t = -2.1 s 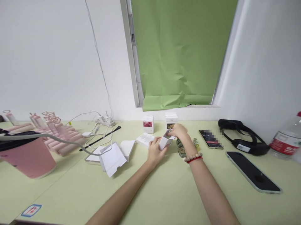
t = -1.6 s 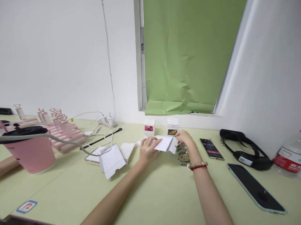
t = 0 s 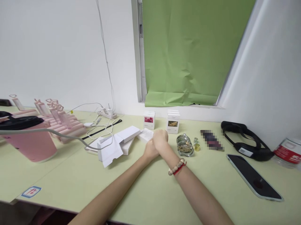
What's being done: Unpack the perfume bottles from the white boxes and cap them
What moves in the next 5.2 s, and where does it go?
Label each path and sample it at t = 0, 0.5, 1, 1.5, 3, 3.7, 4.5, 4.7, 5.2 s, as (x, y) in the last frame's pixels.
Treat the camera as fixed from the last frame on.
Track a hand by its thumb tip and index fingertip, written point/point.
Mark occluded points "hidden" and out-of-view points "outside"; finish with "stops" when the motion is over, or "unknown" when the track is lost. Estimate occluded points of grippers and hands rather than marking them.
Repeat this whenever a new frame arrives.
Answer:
clear glass perfume bottle: (165, 144) (160, 149) (159, 148) (158, 148) (159, 145) (161, 148) stops
small clear perfume cap: hidden hidden hidden (161, 142) (161, 135) (163, 134) (203, 132) (201, 141) (198, 147)
right hand: (153, 140)/(153, 141) (152, 136)/(153, 137) (152, 141)/(155, 144) (153, 140)/(158, 144) (160, 138)/(160, 133) (158, 137)/(161, 132) (204, 131)/(203, 131) (200, 141)/(199, 140) (198, 147)/(197, 144)

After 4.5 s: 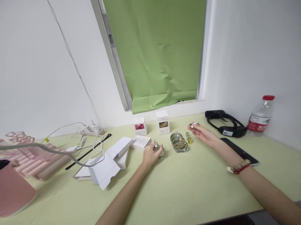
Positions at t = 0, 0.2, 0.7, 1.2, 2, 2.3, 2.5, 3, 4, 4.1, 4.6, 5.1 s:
clear glass perfume bottle: (159, 151) (159, 150) (160, 150) (161, 151) (161, 150) (161, 150) (161, 150) (162, 150) (173, 155) (173, 154) (177, 155) (183, 148)
small clear perfume cap: (192, 126) (192, 135) (191, 140) (190, 139) stops
left hand: (162, 145)/(159, 152) (162, 145)/(159, 151) (163, 145)/(161, 151) (164, 146)/(162, 151) (164, 145)/(162, 150) (164, 145)/(162, 151) (164, 146)/(162, 151) (164, 145)/(161, 151) (175, 158)/(175, 147) (177, 159)/(176, 147) (179, 158)/(176, 146) (180, 157)/(180, 156)
right hand: (192, 126)/(192, 125) (191, 135)/(190, 134) (191, 141)/(190, 139) (190, 144)/(190, 139) (189, 141)/(189, 140) (190, 139)/(189, 137) (195, 134)/(195, 133) (196, 140)/(194, 136) (192, 145)/(188, 143) (192, 145)/(188, 143) (192, 145)/(190, 144) (190, 142)/(188, 143)

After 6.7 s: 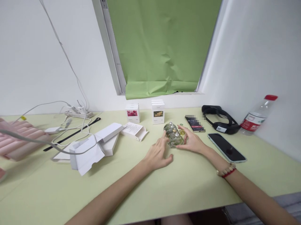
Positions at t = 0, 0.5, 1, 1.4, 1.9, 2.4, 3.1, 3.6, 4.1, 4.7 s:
white box with green picture: (135, 131) (135, 131) (135, 131) (132, 133) (142, 151) (143, 153) (141, 148) (143, 126) (156, 120) (156, 119)
left hand: (171, 155)/(171, 141) (181, 148)/(167, 126) (180, 149)/(169, 127) (140, 141)/(138, 131) (148, 153)/(147, 143) (148, 152)/(146, 144) (149, 157)/(148, 141) (142, 132)/(139, 126) (154, 123)/(149, 117) (156, 125)/(151, 121)
right hand: (177, 147)/(178, 125) (173, 144)/(177, 123) (174, 141)/(180, 121) (187, 134)/(189, 128) (152, 159)/(151, 158) (153, 155)/(153, 155) (153, 154)/(150, 155) (148, 108)/(143, 110) (190, 80)/(188, 79) (200, 78)/(200, 78)

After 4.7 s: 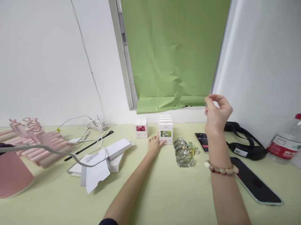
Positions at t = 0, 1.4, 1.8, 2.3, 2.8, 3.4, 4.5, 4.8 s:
left hand: (164, 141)/(160, 136) (164, 130)/(162, 122) (165, 138)/(162, 133) (166, 136)/(165, 130) (164, 141)/(158, 128) (167, 142)/(162, 141) (164, 138)/(161, 131) (164, 138)/(161, 131)
right hand: (207, 98)/(208, 98) (195, 107)/(192, 103) (192, 107)/(190, 104) (201, 105)/(198, 102) (189, 113)/(187, 111) (188, 114)/(186, 112) (169, 125)/(167, 132) (168, 125)/(168, 133)

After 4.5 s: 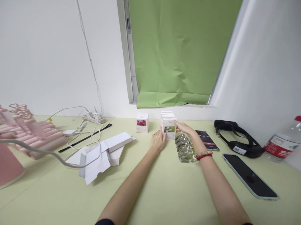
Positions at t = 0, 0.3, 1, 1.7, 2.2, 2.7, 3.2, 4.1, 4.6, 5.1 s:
white box with red picture: (142, 124) (142, 124) (142, 124) (142, 124) (141, 124) (145, 129) (149, 142) (162, 155) (160, 156) (150, 154)
left hand: (166, 134)/(162, 126) (165, 134)/(162, 127) (165, 134)/(162, 128) (159, 129)/(152, 122) (147, 130)/(134, 126) (151, 138)/(137, 131) (155, 148)/(143, 136) (161, 157)/(164, 148) (162, 158)/(164, 151) (166, 162)/(166, 149)
right hand: (172, 120)/(169, 127) (171, 120)/(170, 129) (170, 123)/(170, 128) (174, 122)/(177, 122) (199, 98)/(200, 94) (168, 117)/(164, 115) (151, 148)/(151, 135) (165, 164)/(170, 156) (166, 164)/(165, 156) (165, 164)/(162, 156)

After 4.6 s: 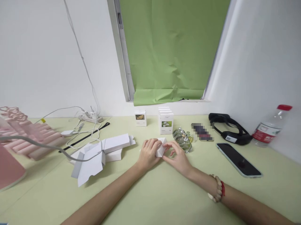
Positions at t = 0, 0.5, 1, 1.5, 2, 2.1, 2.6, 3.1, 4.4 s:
white box with red picture: (159, 148) (150, 146) stops
left hand: (161, 149)/(162, 143) (165, 153)/(165, 141) (166, 154)/(167, 145) (163, 154)/(167, 141) (162, 152)/(166, 142) stops
right hand: (165, 154)/(163, 147) (164, 154)/(161, 148) (165, 156)/(163, 155) (162, 157)/(162, 155) (162, 155)/(162, 151) (163, 155)/(162, 150) (163, 155)/(162, 149) (163, 155)/(164, 150) (165, 154)/(163, 153)

